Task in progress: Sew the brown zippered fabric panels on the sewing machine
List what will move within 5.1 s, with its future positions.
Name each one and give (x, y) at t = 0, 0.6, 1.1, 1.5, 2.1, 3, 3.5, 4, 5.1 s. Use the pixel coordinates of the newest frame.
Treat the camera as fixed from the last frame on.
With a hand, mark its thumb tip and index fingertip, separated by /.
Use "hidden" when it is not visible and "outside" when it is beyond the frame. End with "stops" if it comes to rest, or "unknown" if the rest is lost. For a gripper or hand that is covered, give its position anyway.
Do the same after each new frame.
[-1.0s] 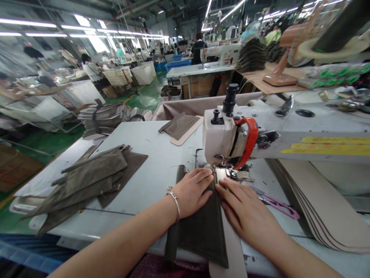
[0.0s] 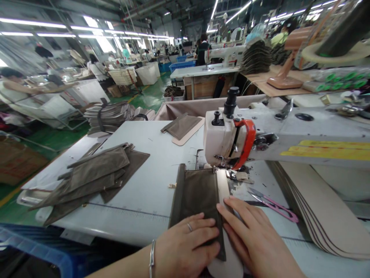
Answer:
brown zippered fabric panel: (198, 205) (197, 189) (196, 174) (195, 163) (195, 152) (193, 150) hidden hidden hidden
beige rounded backing strip: (224, 202) (222, 192) (222, 178) (221, 174) (217, 174) (217, 174) hidden hidden hidden
beige rounded backing strip: (327, 207) (327, 207) (327, 207) (327, 207) (327, 207) (327, 207) (268, 217) (225, 224) (219, 222)
left hand: (215, 268)/(222, 247) (212, 231)/(220, 225) (211, 211)/(219, 206) (211, 194)/(217, 192) (211, 177)/(215, 176) (208, 178)/(215, 176) unknown
right hand: (231, 227)/(219, 208) (232, 225)/(219, 206) (232, 220)/(219, 202) (228, 206)/(218, 191) (223, 191)/(217, 176) (260, 194)/(250, 189) unknown

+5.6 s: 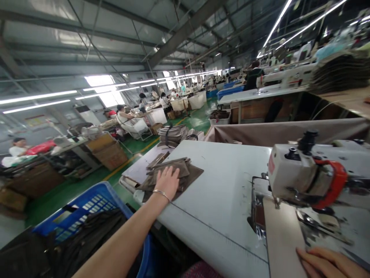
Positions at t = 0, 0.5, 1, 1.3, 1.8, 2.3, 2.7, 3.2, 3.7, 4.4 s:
beige rounded backing strip: (290, 267) (290, 263) (291, 277) outside outside outside outside outside (306, 277) outside
brown zippered fabric panel: (172, 171) (173, 172) (210, 223) (218, 232) (251, 253) (256, 250) (257, 249) (259, 248) (259, 241) (258, 245)
left hand: (180, 181)/(183, 171) (182, 167)/(184, 158) (233, 197)/(230, 193) (229, 197)/(224, 196) (272, 209)/(277, 211) (272, 205)/(273, 209) (273, 203)/(272, 206) (276, 222)/(280, 219) outside (280, 238)/(280, 216)

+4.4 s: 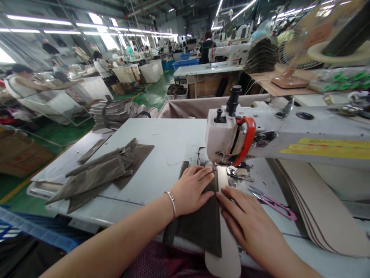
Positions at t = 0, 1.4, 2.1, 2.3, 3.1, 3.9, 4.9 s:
beige rounded backing strip: (227, 220) (225, 210) (225, 202) (224, 192) (222, 175) (219, 172) (219, 169)
brown zippered fabric panel: (197, 208) (197, 197) (198, 193) (198, 183) (197, 162) (197, 147) (194, 147)
left hand: (214, 195)/(215, 177) (214, 247)/(218, 236) (217, 215)/(223, 198) (216, 211)/(221, 197) (211, 195)/(218, 191) (212, 173)/(216, 172) (208, 170)/(213, 171)

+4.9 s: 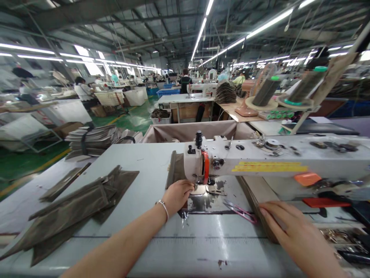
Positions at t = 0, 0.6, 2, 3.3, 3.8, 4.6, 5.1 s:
beige rounded backing strip: (199, 188) (196, 188) (189, 208) (203, 194) stops
brown zippered fabric panel: (177, 170) (176, 169) (162, 204) (174, 187) (178, 190) stops
left hand: (190, 189)/(195, 190) (187, 189)/(189, 188) (175, 244)/(182, 234) (196, 191)/(197, 188) (198, 187)/(196, 187) (188, 213)/(186, 212) (186, 204)/(191, 197)
right hand: (262, 216)/(258, 206) (214, 222)/(208, 218) (201, 246)/(192, 233) (204, 228)/(201, 210) (204, 229)/(201, 211) (215, 186)/(213, 175) (215, 201)/(211, 191)

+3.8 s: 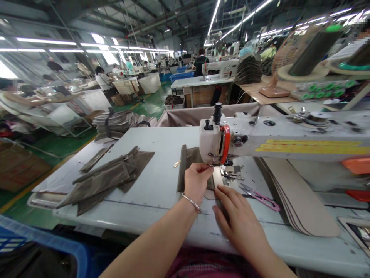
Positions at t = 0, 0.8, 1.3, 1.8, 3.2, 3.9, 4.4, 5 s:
pink-handled thread snips: (261, 198) (261, 198) (261, 198) (261, 198) (255, 192) (233, 213) (248, 184) (239, 179)
left hand: (212, 169)/(210, 168) (202, 190)/(200, 189) (201, 182)/(205, 177) (213, 264)/(209, 263) (211, 202)/(213, 206) (214, 204)/(218, 207) (209, 173)/(211, 176) (208, 166)/(209, 167)
right hand: (217, 208)/(214, 191) (234, 165)/(231, 154) (232, 181)/(228, 172) (216, 179)/(211, 181) (256, 198)/(249, 191) (227, 208)/(226, 220) (234, 181)/(234, 175) (224, 176)/(224, 172)

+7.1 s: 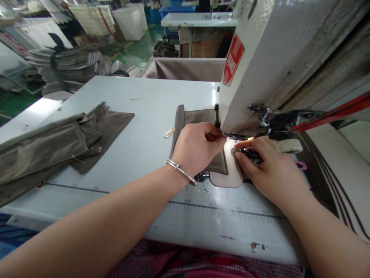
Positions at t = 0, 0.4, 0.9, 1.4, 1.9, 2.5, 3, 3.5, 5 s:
pink-handled thread snips: (266, 159) (269, 159) (284, 161) (301, 164) (301, 164) (301, 164) (301, 164) hidden hidden
left hand: (223, 138)/(224, 141) (224, 138)/(225, 141) (226, 138)/(223, 141) (224, 137)/(222, 143) (225, 137)/(222, 142) (234, 173)/(243, 156) (218, 143)/(220, 148) (221, 141)/(220, 149) (220, 141)/(223, 145)
right hand: (240, 155)/(238, 148) (242, 151)/(240, 147) (235, 142)/(238, 143) (228, 142)/(228, 149) (229, 139)/(228, 148) (242, 169)/(243, 172) (236, 148)/(234, 152) (235, 148)/(246, 165) (233, 144)/(236, 154)

